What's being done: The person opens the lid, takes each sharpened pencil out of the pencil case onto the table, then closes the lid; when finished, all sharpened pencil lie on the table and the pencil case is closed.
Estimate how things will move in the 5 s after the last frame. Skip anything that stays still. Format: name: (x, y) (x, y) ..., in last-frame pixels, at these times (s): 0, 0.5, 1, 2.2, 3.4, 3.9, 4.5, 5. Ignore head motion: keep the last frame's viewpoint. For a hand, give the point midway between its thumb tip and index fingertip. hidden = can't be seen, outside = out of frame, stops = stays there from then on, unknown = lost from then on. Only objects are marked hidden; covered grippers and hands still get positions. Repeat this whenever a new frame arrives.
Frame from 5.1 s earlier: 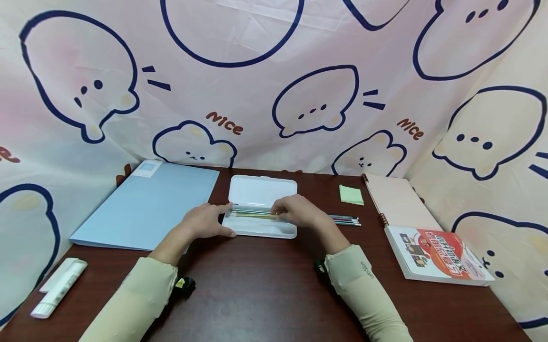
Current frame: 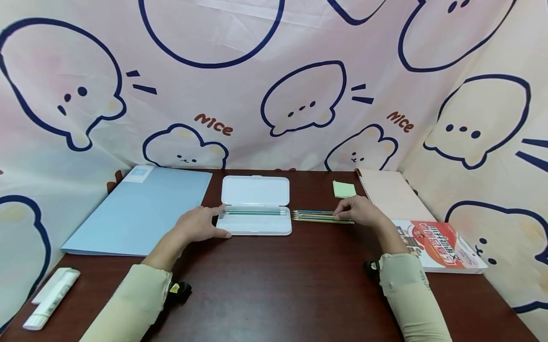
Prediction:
teal pencil: (254, 213) (254, 213) (254, 213) (250, 214) (265, 207) (312, 210) (318, 219) (318, 222)
right hand: (330, 217) (331, 222) (324, 212) (264, 215) (280, 211) (322, 215) (332, 222) (336, 223)

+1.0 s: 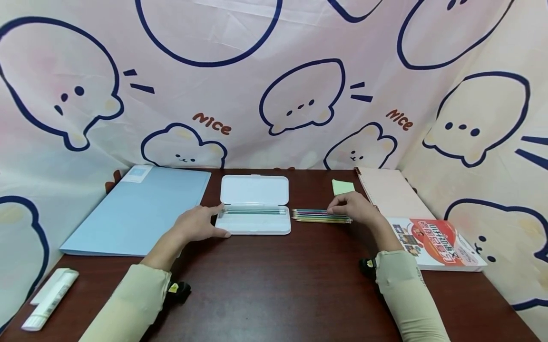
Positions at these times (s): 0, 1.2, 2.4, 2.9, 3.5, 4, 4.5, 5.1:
teal pencil: (254, 213) (249, 213) (263, 207) (311, 209) (317, 218) (317, 221) stops
right hand: (323, 211) (263, 214) (279, 210) (322, 214) (331, 221) (335, 222) stops

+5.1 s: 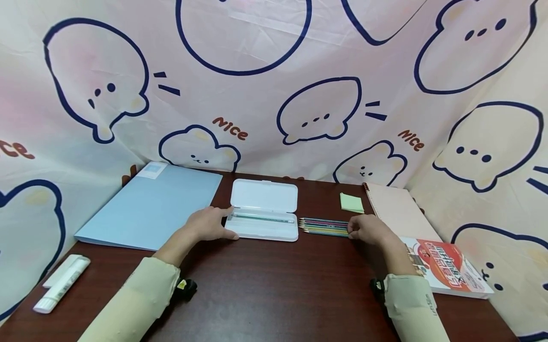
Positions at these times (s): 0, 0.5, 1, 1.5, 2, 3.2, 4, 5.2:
teal pencil: (262, 219) (262, 219) (262, 219) (262, 219) (262, 218) (259, 216) (324, 220) (331, 241)
right hand: (344, 234) (343, 233) (306, 218) (269, 223) (268, 219) (266, 222) (328, 226) (342, 243)

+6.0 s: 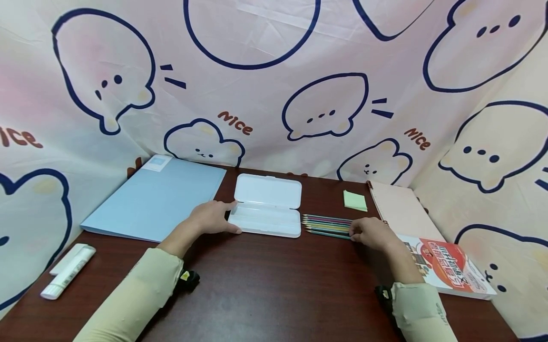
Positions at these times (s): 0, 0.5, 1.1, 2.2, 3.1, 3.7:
white plastic pencil case: (266, 206) (266, 206) (266, 206) (266, 210) (264, 217) (264, 218)
left hand: (234, 215) (234, 215) (234, 215) (233, 216) (233, 214) (237, 204)
right hand: (346, 236) (346, 234) (315, 201) (288, 191) (282, 213) (280, 219)

